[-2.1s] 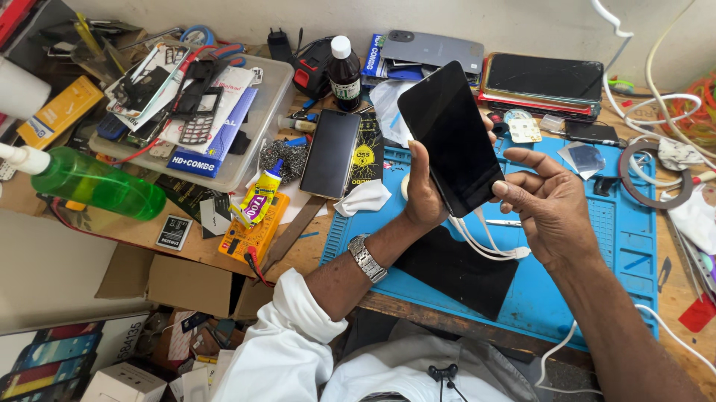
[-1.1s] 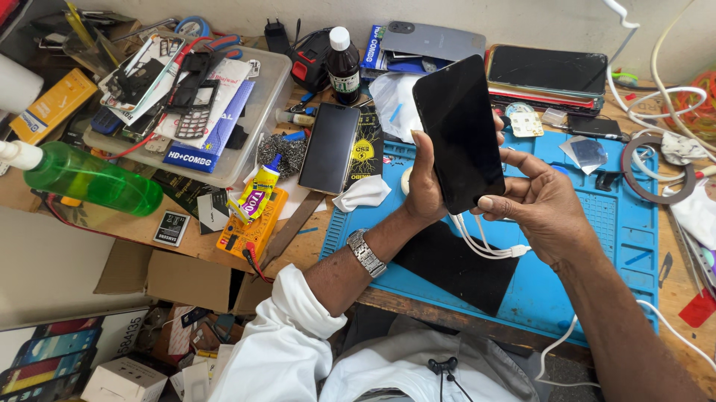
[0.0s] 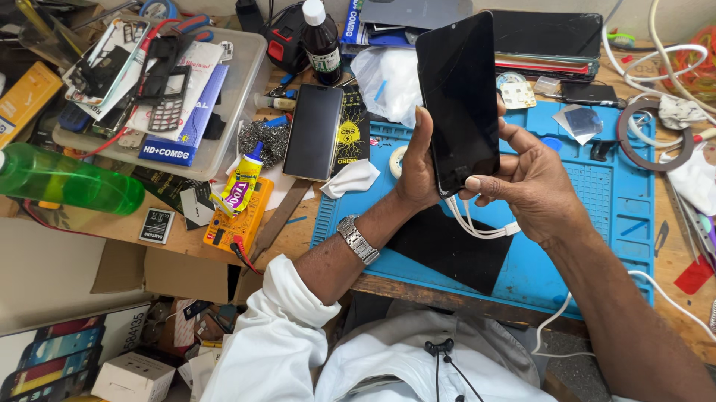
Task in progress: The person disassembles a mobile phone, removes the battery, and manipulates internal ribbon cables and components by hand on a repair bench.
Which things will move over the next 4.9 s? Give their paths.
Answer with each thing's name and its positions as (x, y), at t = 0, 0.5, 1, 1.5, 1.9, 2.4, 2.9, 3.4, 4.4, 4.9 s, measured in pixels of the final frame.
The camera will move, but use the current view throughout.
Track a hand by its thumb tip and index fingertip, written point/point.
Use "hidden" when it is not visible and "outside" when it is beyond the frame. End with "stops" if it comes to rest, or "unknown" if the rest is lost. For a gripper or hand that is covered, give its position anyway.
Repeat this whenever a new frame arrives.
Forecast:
phone body with exposed circuit board: (458, 105) (461, 109) (463, 108) (459, 108) (455, 111) (452, 113) (452, 114) (436, 108) (427, 108) (428, 107)
phone screen panel with green backing: (459, 103) (462, 107) (464, 106) (460, 106) (457, 109) (453, 111) (460, 111) (527, 101) (563, 169) (560, 170)
white multi-head charging cable: (483, 232) (485, 233) (486, 232) (486, 232) (485, 232) (488, 232) (482, 224) (475, 220) (545, 242) (547, 240)
left hand: (419, 111)/(492, 107) (425, 116)/(494, 107) (424, 111)/(496, 111) (416, 108)/(493, 106) (411, 105)/(488, 103) (402, 102)/(482, 101) (427, 116)/(486, 102) (398, 105)/(466, 93) (394, 134)/(468, 93) (393, 134)/(464, 89)
right hand: (473, 179)/(481, 125) (472, 183)/(479, 130) (478, 174)/(486, 120) (475, 178)/(483, 127) (473, 179)/(483, 126) (475, 178)/(483, 126) (450, 191)/(493, 105) (458, 177)/(534, 92) (466, 182)/(510, 140) (464, 182)/(506, 136)

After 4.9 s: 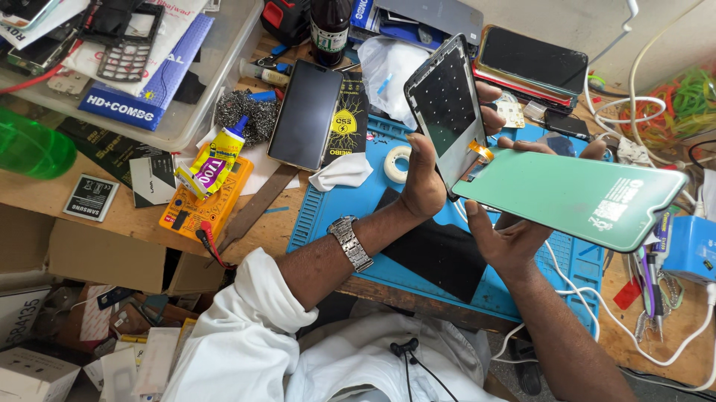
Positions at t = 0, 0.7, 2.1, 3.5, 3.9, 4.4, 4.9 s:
phone body with exposed circuit board: (447, 114) (457, 119) (489, 119) (491, 144) (453, 113) (418, 89) (498, 146)
phone screen panel with green backing: (571, 198) (481, 119) (489, 116) hidden hidden hidden hidden
white and yellow phone battery: hidden hidden hidden (503, 162) (478, 130) (443, 106) (519, 170)
white multi-head charging cable: (557, 266) (579, 260) (491, 248) (493, 271) (501, 244) (552, 365) (564, 357)
left hand: (410, 137)/(482, 101) (439, 122)/(502, 112) (492, 113)/(500, 108) (462, 116)/(509, 126) (464, 102)/(468, 72) (411, 67)/(434, 52) (469, 111)/(527, 118)
right hand: (467, 196)/(524, 156) (463, 186)/(507, 132) (488, 166)/(489, 158) (525, 163)/(539, 115) (507, 168)/(501, 180) (588, 337)/(585, 353) (673, 316)/(690, 298)

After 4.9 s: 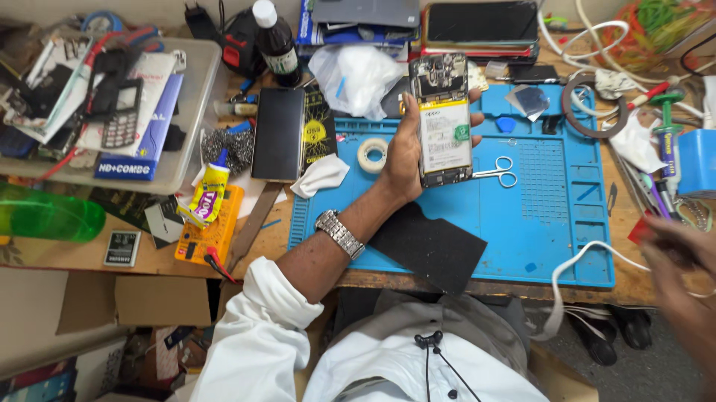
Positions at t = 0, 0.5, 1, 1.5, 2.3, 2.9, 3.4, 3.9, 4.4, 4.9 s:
phone body with exposed circuit board: (443, 118) (449, 129) (451, 128) (444, 127) (427, 116) (444, 122) (447, 124) (452, 126) (449, 122) (441, 110)
white and yellow phone battery: (445, 135) (444, 143) (443, 141) (435, 139) (534, 117) (537, 169) stops
left hand: (405, 93)/(464, 86) (412, 105)/(463, 113) (422, 111)/(462, 114) (404, 100)/(466, 99) (380, 96)/(438, 82) (401, 100)/(456, 103) (405, 106)/(452, 107) (410, 103)/(459, 111) (408, 106)/(454, 111) (389, 105)/(443, 89)
right hand: (653, 243)/(666, 221) (478, 120)/(470, 76) (478, 124)/(472, 78) (480, 116)/(489, 87) (577, 99)/(578, 114) (474, 123)/(476, 100) (436, 117)/(424, 86) (452, 132)/(449, 81) (449, 138)/(460, 98) (420, 170)/(451, 120)

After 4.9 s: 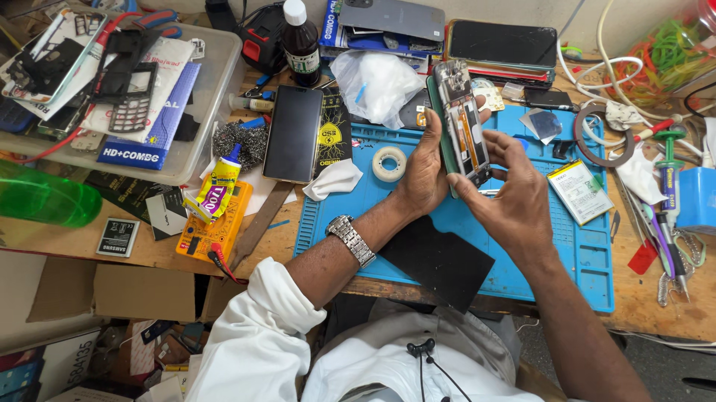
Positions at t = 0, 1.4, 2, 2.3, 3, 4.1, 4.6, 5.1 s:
phone body with exposed circuit board: (462, 124) (567, 197) stops
phone screen panel with green backing: (441, 128) (514, 107) (404, 216) (400, 224) (394, 221) (400, 224) stops
left hand: (424, 114)/(477, 103) (504, 146)/(499, 84) (403, 235)/(363, 171) (375, 235)/(362, 184) (444, 246)/(455, 213) (474, 253)/(474, 239) stops
right hand: (450, 181)/(485, 134) (507, 176)/(525, 150) (464, 249)/(458, 237) (456, 250)/(448, 236) (482, 249)/(490, 235) (491, 256)/(505, 235) (489, 254)/(503, 236) (489, 253)/(499, 231)

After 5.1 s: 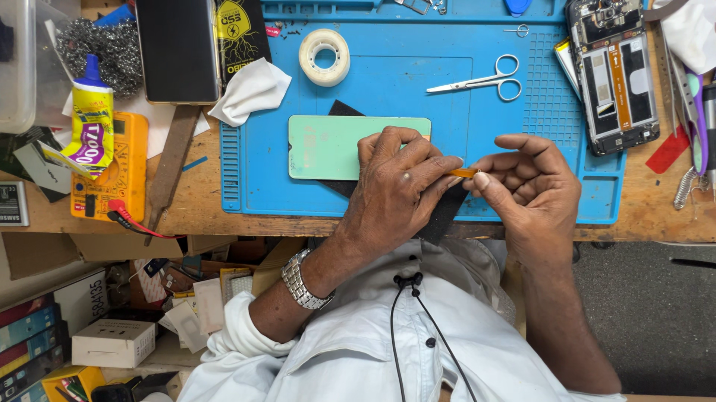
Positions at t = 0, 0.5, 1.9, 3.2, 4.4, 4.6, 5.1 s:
phone screen panel with green backing: (357, 147) (355, 147) (350, 149) (364, 151) (359, 134) (370, 130) (371, 143)
left hand: (455, 187)/(459, 168) (456, 185)/(458, 165) (448, 188)/(453, 143) (352, 162)/(351, 145) (354, 160)/(344, 137) (379, 159)/(373, 130) (360, 175)/(379, 78)
right hand: (481, 178)/(500, 144) (480, 173)/(496, 141) (478, 165)/(495, 135) (425, 216)/(420, 179) (528, 136)/(615, 49) (602, 127)/outside (601, 168)/(665, 127)

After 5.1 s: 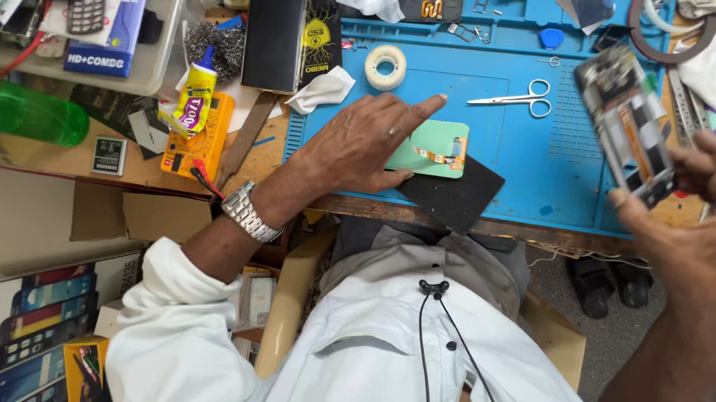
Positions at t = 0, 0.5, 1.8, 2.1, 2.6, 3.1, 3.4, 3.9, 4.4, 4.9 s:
phone body with exposed circuit board: (626, 126) (434, 169) (440, 164) stops
phone screen panel with green backing: (423, 147) (391, 65) (523, 200) (478, 176) (427, 200) (382, 259) (390, 259) (386, 256) (371, 248) (349, 234)
white and yellow phone battery: (617, 98) (617, 98) (617, 98) (617, 98) (617, 98) (506, 145) (453, 167) (439, 179) (436, 186) (444, 189)
left hand: (408, 176)/(440, 94) (384, 106)/(339, 13) (431, 169)/(443, 155) (380, 154)/(406, 125) (374, 177)/(388, 158) (367, 228)/(383, 226) (385, 232)/(390, 234) (379, 227)/(387, 230) (353, 211)/(370, 213) (322, 197)/(337, 194)
right hand: (619, 201)/(675, 167) (452, 226)/(484, 149) (516, 246)/(552, 185) (463, 238)/(510, 176) (617, 125)/(694, 71) unknown

